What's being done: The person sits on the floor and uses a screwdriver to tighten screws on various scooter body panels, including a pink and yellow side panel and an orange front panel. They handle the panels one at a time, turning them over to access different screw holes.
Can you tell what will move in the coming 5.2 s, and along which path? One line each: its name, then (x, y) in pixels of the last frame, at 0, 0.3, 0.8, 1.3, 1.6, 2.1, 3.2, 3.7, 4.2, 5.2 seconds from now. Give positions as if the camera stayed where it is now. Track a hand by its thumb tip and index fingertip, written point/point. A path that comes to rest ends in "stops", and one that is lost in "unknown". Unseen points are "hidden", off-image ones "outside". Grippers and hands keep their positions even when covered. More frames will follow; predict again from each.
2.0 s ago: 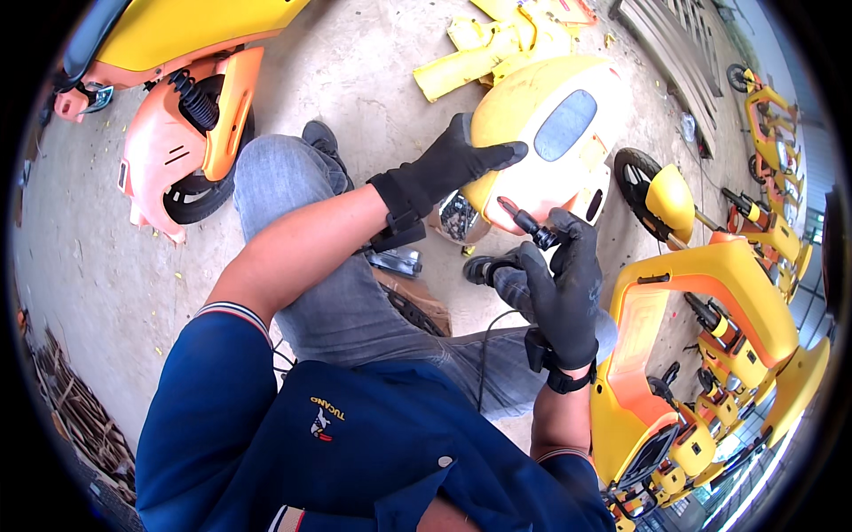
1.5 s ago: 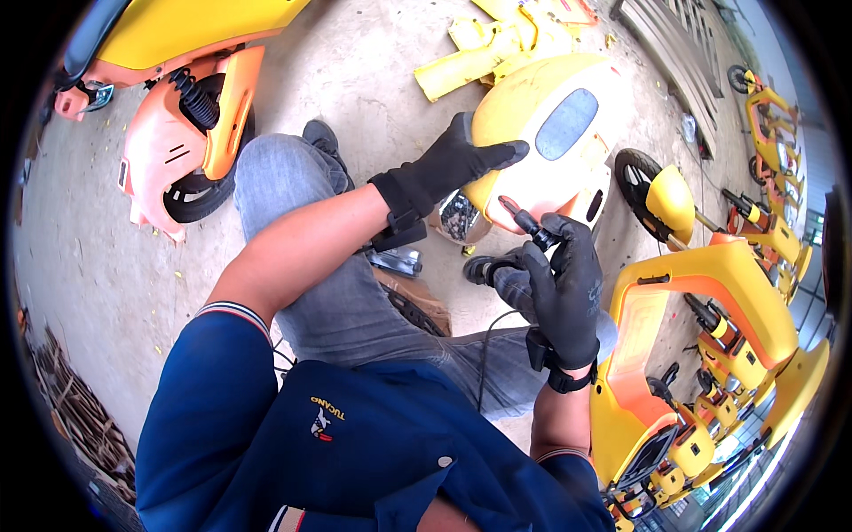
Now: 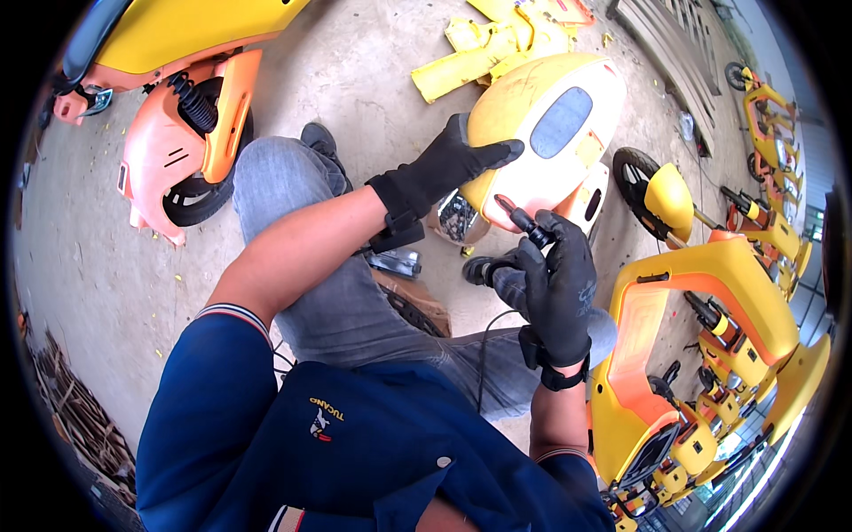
orange and yellow scooter handlebar cover: (543, 138) (542, 140) (543, 142) (542, 142) (542, 142) (541, 139) (540, 114) (556, 131) (553, 154) (540, 178)
black stubby screwdriver: (531, 227) (525, 220) (522, 221) (527, 221) (522, 220) (533, 224) (577, 237) (568, 245) (565, 246) (560, 248)
left hand: (522, 148)/(516, 132) (521, 150)/(513, 133) (522, 150)/(514, 134) (524, 149)/(515, 133) (519, 151)/(512, 135) (519, 148)/(510, 133) (485, 101)/(512, 114) (482, 100)/(525, 125) (498, 197)/(527, 145) (507, 170)/(506, 146)
right hand: (530, 240)/(544, 220) (524, 242)/(539, 223) (529, 237)/(540, 224) (533, 235)/(540, 227) (535, 230)/(533, 234) (532, 235)/(543, 220) (599, 229)/(586, 211) (593, 215)/(580, 212) (579, 215)/(573, 229) (555, 217)/(557, 231)

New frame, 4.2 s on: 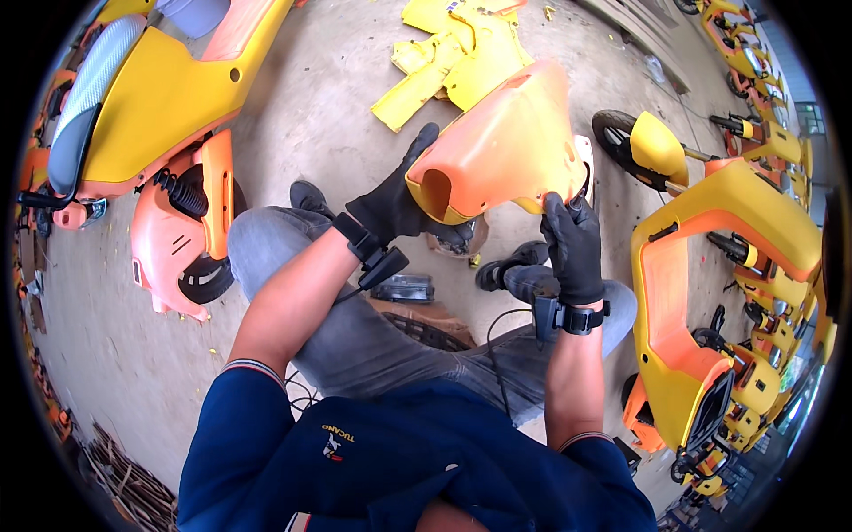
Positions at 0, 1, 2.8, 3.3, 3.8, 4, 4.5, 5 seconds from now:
orange and yellow scooter handlebar cover: (503, 146) (506, 173) (455, 173) (452, 217) (432, 192) (432, 192) (436, 195) (446, 198)
black stubby screwdriver: (550, 230) (550, 233) (534, 237) (523, 217) (498, 208) (497, 206) (495, 204) (511, 224)
left hand: (461, 205)/(476, 147) (466, 176)/(462, 153) (449, 160)/(444, 170) (473, 219)/(483, 184) (474, 220)/(479, 212) (468, 221)/(476, 209) (470, 210)/(474, 201) (469, 206)/(463, 209)
right hand: (549, 196)/(549, 212) (536, 205)/(542, 217) (554, 216)/(528, 209) (547, 197)/(511, 183) (521, 190)/(488, 178) (519, 189)/(486, 176) (518, 186)/(485, 173) (486, 212)/(484, 196)

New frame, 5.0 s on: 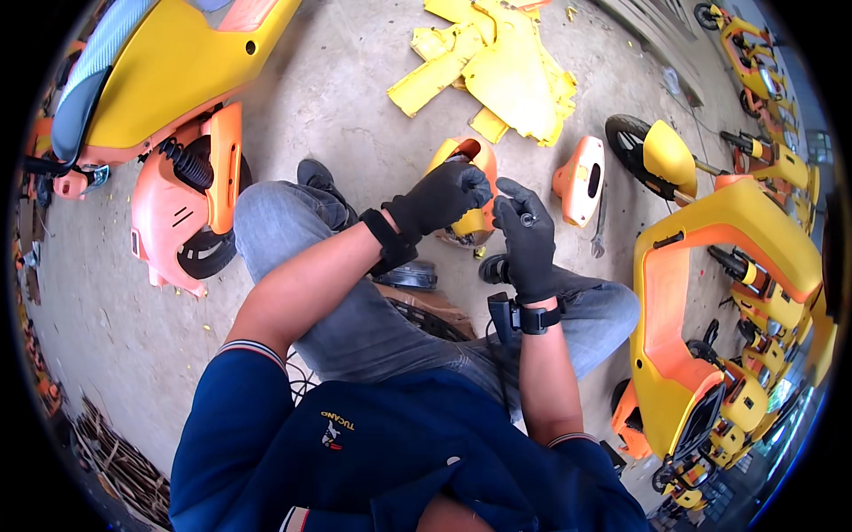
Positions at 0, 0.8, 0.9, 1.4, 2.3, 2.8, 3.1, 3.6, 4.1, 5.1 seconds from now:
orange and yellow scooter handlebar cover: (462, 186) (467, 190) (468, 186) (483, 177) (503, 174) (504, 159) (505, 156) (506, 148) stops
black stubby screwdriver: (526, 218) (529, 212) (527, 226) (535, 235) (560, 218) (559, 217) (541, 203) (499, 175) stops
left hand: (485, 196)/(479, 198) (472, 164)/(462, 153) (470, 161)/(463, 152) (467, 152)/(468, 154) (468, 135)/(472, 158) (465, 128)/(476, 142) (468, 130)/(478, 145) (471, 135)/(482, 145) (476, 138)/(488, 152) (479, 139)/(485, 157)
right hand: (502, 204)/(501, 188) (506, 207)/(505, 203) (509, 219)/(506, 217) (522, 217)/(517, 215) (537, 203)/(532, 200) (536, 207)/(534, 202) (519, 192)/(521, 187) (482, 171)/(484, 165) stops

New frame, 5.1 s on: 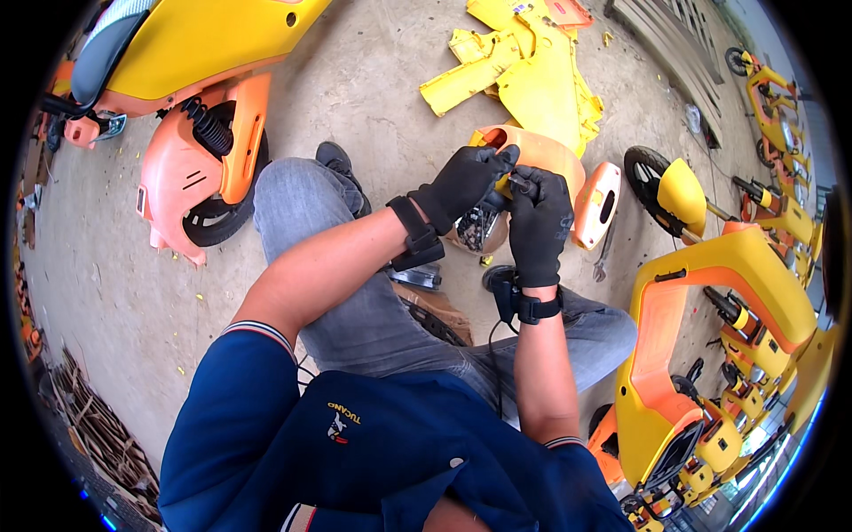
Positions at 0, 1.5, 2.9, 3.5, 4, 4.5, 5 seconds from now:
orange and yellow scooter handlebar cover: (532, 161) (516, 174) (513, 173) (512, 171) (512, 169) stops
right hand: (518, 184)/(520, 179) (527, 205)/(537, 191) (520, 194)/(528, 177) (517, 193)/(528, 175) (515, 193)/(526, 177) (510, 195)/(522, 184) (515, 197)/(523, 190)

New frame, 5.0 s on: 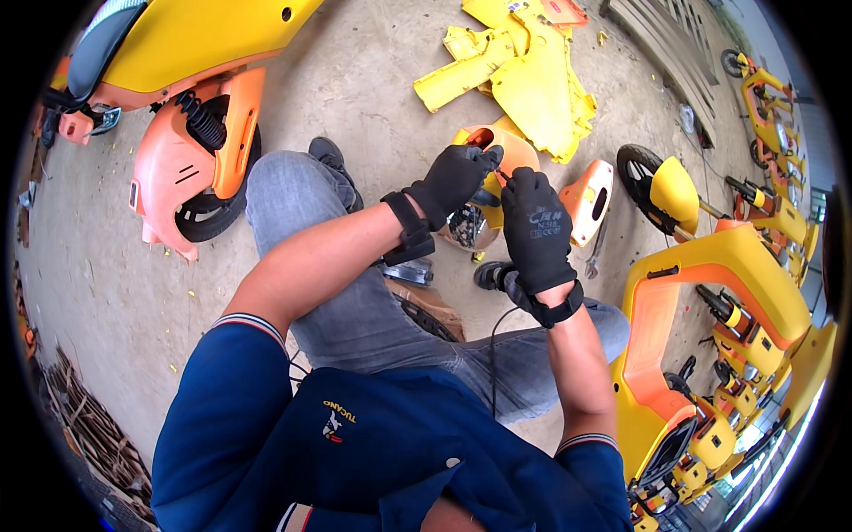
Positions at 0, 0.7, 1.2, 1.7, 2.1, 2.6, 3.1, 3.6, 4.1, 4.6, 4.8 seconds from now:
orange and yellow scooter handlebar cover: (498, 164) (496, 165) (507, 154) (522, 152) (526, 157) (527, 159) (524, 170) (516, 169) (532, 176) (519, 111) (501, 106)
black stubby screwdriver: (509, 181) (504, 182) (564, 245) (548, 238) (542, 234) (546, 230) (550, 228) hidden hidden hidden hidden
left hand: (498, 151)/(502, 164) (497, 156)/(496, 168) (485, 123)/(490, 134) (488, 119)/(496, 129) (497, 131)/(501, 136) (511, 153)/(504, 141) (500, 147)/(462, 110) (519, 176)/(519, 164) (522, 186)/(527, 169) (505, 124)/(511, 116) (485, 101)/(492, 93)
right hand: (507, 191)/(516, 185) (503, 187)/(513, 183) (576, 218)/(565, 218) (567, 204)/(553, 212) (552, 197)/(543, 203) (562, 199)/(553, 201) (559, 197)/(552, 204) (554, 204)/(556, 215) (572, 201)/(569, 210) (602, 180)/(585, 176) (529, 194)/(521, 194)

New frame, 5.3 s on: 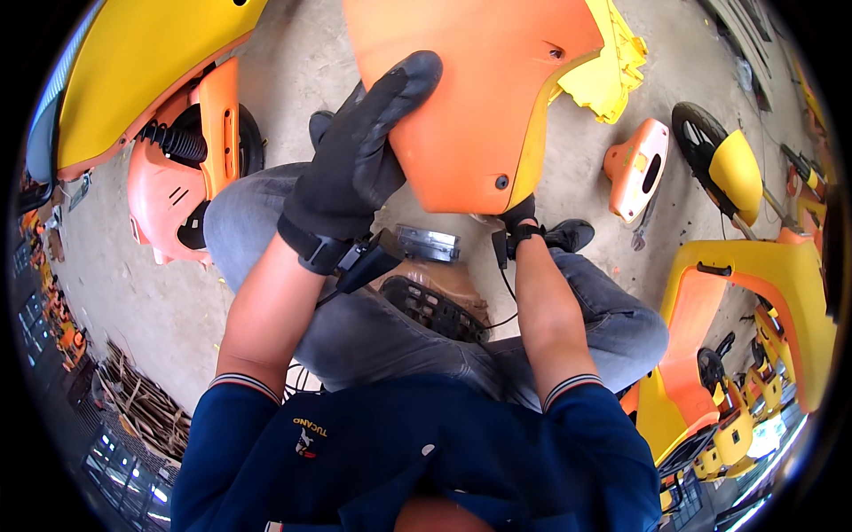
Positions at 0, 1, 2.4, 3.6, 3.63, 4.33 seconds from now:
orange and yellow scooter handlebar cover: (477, 80) (438, 88) (506, 69) (520, 72) stops
black stubby screwdriver: hidden hidden (641, 223) (623, 171) (623, 171) (615, 173)
left hand: (404, 94)/(430, 52) (384, 124)/(369, 79) (492, 114)/(491, 68) (522, 140)/(491, 65) stops
right hand: (508, 180)/(507, 164) (504, 173)/(492, 161) (606, 198)/(614, 189) (592, 147)/(603, 148) stops

